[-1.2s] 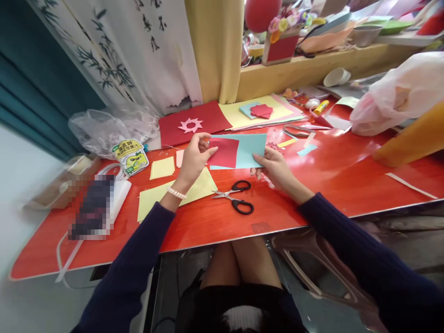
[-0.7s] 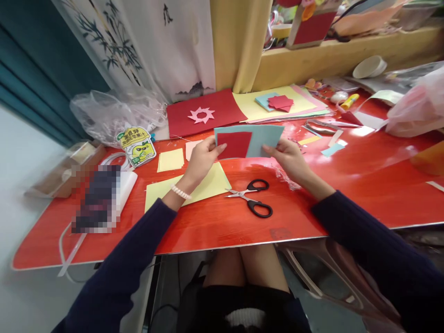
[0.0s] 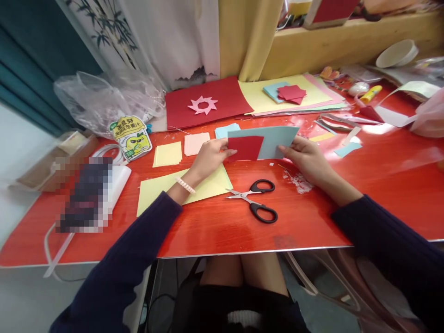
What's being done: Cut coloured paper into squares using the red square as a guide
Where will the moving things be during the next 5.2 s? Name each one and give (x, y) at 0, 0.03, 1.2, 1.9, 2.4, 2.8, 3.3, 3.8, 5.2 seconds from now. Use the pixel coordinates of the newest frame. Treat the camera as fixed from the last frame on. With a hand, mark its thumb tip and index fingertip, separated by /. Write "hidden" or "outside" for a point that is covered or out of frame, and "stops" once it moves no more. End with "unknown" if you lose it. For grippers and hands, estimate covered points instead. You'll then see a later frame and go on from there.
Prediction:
red paper square: (245, 148) (245, 148) (255, 139) (244, 147) (221, 135) (216, 132) (214, 130) (225, 137) (224, 138)
light blue paper stack: (267, 142) (267, 143) (285, 123) (275, 132) (244, 121) (238, 114) (235, 110) (247, 117) (244, 117)
black-handled scissors: (252, 198) (252, 198) (252, 198) (252, 198) (262, 199) (269, 188) (261, 170) stops
left hand: (236, 151)/(225, 156) (236, 151)/(224, 156) (251, 157)/(246, 155) (262, 155)/(251, 171) (236, 144)/(233, 151) (231, 139)/(230, 143) (229, 137)/(227, 142) (240, 143)/(241, 154) (240, 143)/(241, 152)
right hand: (279, 147)/(272, 140) (279, 147)/(272, 140) (259, 155)/(254, 164) (248, 164)/(250, 179) (271, 209)/(265, 194) (271, 197)/(260, 179) (262, 174)/(245, 173) (265, 173)/(249, 171) (263, 174)/(253, 174)

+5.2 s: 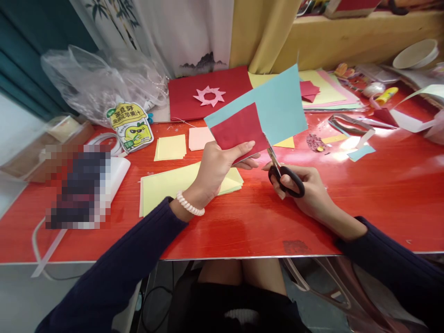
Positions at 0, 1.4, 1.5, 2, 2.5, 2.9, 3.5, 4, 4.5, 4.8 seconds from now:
red paper square: (239, 132) (246, 139) (246, 139) (251, 144) (253, 148) (255, 151) (256, 153) (258, 156) (261, 159) (262, 162)
light blue paper stack: (266, 109) (272, 114) (271, 115) (271, 120) (274, 123) (270, 122) (265, 124) (257, 132) (255, 138) (259, 140)
black-handled scissors: (279, 170) (281, 170) (281, 170) (284, 171) (287, 171) (289, 167) (288, 167) (288, 166) (289, 165) (290, 162)
left hand: (259, 140)/(256, 150) (266, 147)/(265, 160) (266, 148)/(265, 160) (270, 154)/(267, 162) (271, 156)/(268, 164) (274, 161)/(270, 168) (275, 163)/(272, 171) (280, 167)/(274, 173) (281, 171)/(274, 177) (282, 174)/(274, 178)
right hand: (278, 175)/(266, 174) (280, 174)/(273, 182) (281, 174)/(273, 181) (283, 173)/(277, 184) (285, 173)/(287, 189) (291, 172)/(286, 186) (288, 170)/(287, 188) (288, 170)/(288, 188) (289, 167)/(290, 186) (290, 165)/(288, 182)

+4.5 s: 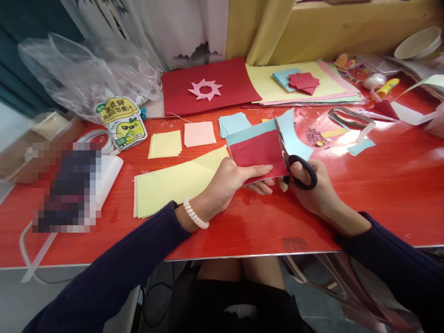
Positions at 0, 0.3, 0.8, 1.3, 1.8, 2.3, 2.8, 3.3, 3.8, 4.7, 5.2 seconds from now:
red paper square: (259, 154) (260, 157) (261, 179) (270, 148) (247, 131) (243, 127) (246, 131) (245, 132) (244, 130) (247, 134) (252, 143)
light blue paper stack: (253, 132) (257, 134) (270, 157) (300, 129) (277, 120) (272, 114) (274, 115) (273, 116) (272, 113) (272, 119) (276, 127)
black-handled scissors: (289, 160) (290, 157) (317, 146) (342, 132) (319, 141) (286, 168) (287, 167) (285, 168) (284, 166) (285, 168) (288, 168)
left hand: (281, 167)/(273, 173) (281, 170)/(273, 174) (265, 197)/(261, 200) (266, 146)/(265, 150) (267, 143)/(258, 153) (260, 140)/(255, 150) (263, 143)/(258, 153) (262, 144)/(257, 153) (261, 142)/(256, 153) (264, 151)/(256, 162) (265, 156)/(261, 166)
right hand: (289, 162)/(289, 182) (289, 160)/(287, 178) (284, 167)/(298, 148) (287, 153)/(321, 141) (299, 147)/(284, 140) (270, 174)/(259, 169) (273, 175)/(261, 170) (271, 174)/(264, 174) (268, 175)/(271, 180) (269, 173)/(282, 188) (270, 170)/(284, 189)

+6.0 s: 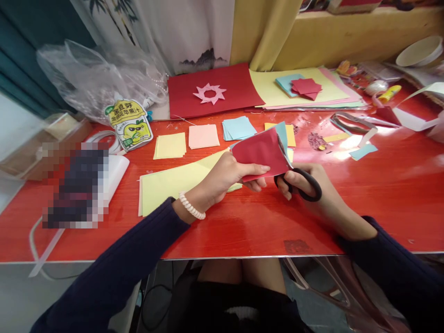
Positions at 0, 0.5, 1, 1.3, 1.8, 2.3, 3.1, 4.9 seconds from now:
red paper square: (260, 154) (260, 155) (262, 157) (262, 157) (263, 159) (263, 156) (275, 165) (207, 117)
light blue paper stack: (280, 135) (282, 136) (284, 139) (283, 138) (284, 139) (282, 159) (280, 187) (223, 120)
black-handled scissors: (291, 169) (291, 168) (292, 169) (292, 169) (292, 168) (308, 157) (289, 187) (289, 187)
thin paper strip: hidden hidden hidden hidden hidden (241, 135) (241, 135) (268, 160)
left hand: (275, 168)/(265, 178) (276, 171)/(267, 175) (276, 174)/(271, 181) (273, 173)/(270, 178) (275, 175)/(270, 182) (275, 170)/(271, 172) (279, 168)/(271, 163) (212, 123)/(204, 130)

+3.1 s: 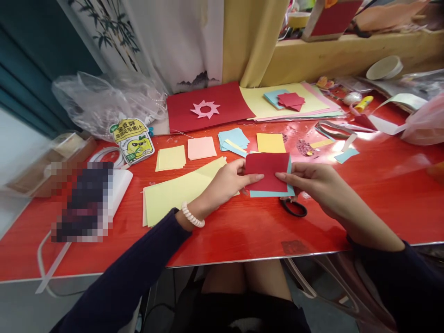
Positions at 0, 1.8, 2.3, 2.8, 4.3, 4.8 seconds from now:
red paper square: (267, 172) (205, 133) (214, 133) (238, 149) (245, 144) (284, 114)
light blue paper stack: (273, 191) (219, 134) (227, 139) (253, 161) (374, 78) (344, 94)
yellow and blue paper offcut: hidden (267, 164) (301, 159) (367, 150) stops
thin paper strip: (236, 146) (262, 168) (288, 162) (338, 152) hidden hidden
left hand: (271, 175)/(264, 170) (209, 137)/(203, 143) (215, 138)/(211, 143) (240, 150)/(233, 149) (235, 143)/(230, 147) (273, 114)/(274, 114)
right hand: (275, 176)/(281, 186) (270, 173)/(282, 167) unknown

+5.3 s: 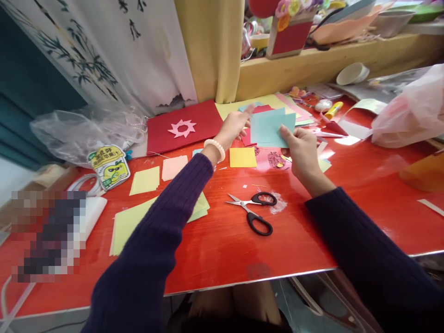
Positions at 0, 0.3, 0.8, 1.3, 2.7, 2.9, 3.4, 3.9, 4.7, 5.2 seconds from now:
light blue paper stack: (272, 129) (261, 132) (249, 141) (251, 138) (263, 130) stops
left hand: (259, 116)/(252, 123) (253, 127)/(255, 121) (246, 134)/(231, 137) (246, 137)/(231, 144) (261, 147)/(257, 139) (258, 148)/(255, 140) (255, 143)/(256, 138) (253, 147)/(257, 142) (250, 133)/(249, 141) (251, 131)/(246, 142)
right hand: (281, 125)/(289, 141) (274, 127)/(270, 140) (255, 144)/(257, 148) (259, 140)/(259, 143) (266, 135)/(264, 140) (265, 136)/(264, 140) (262, 137)/(261, 143) stops

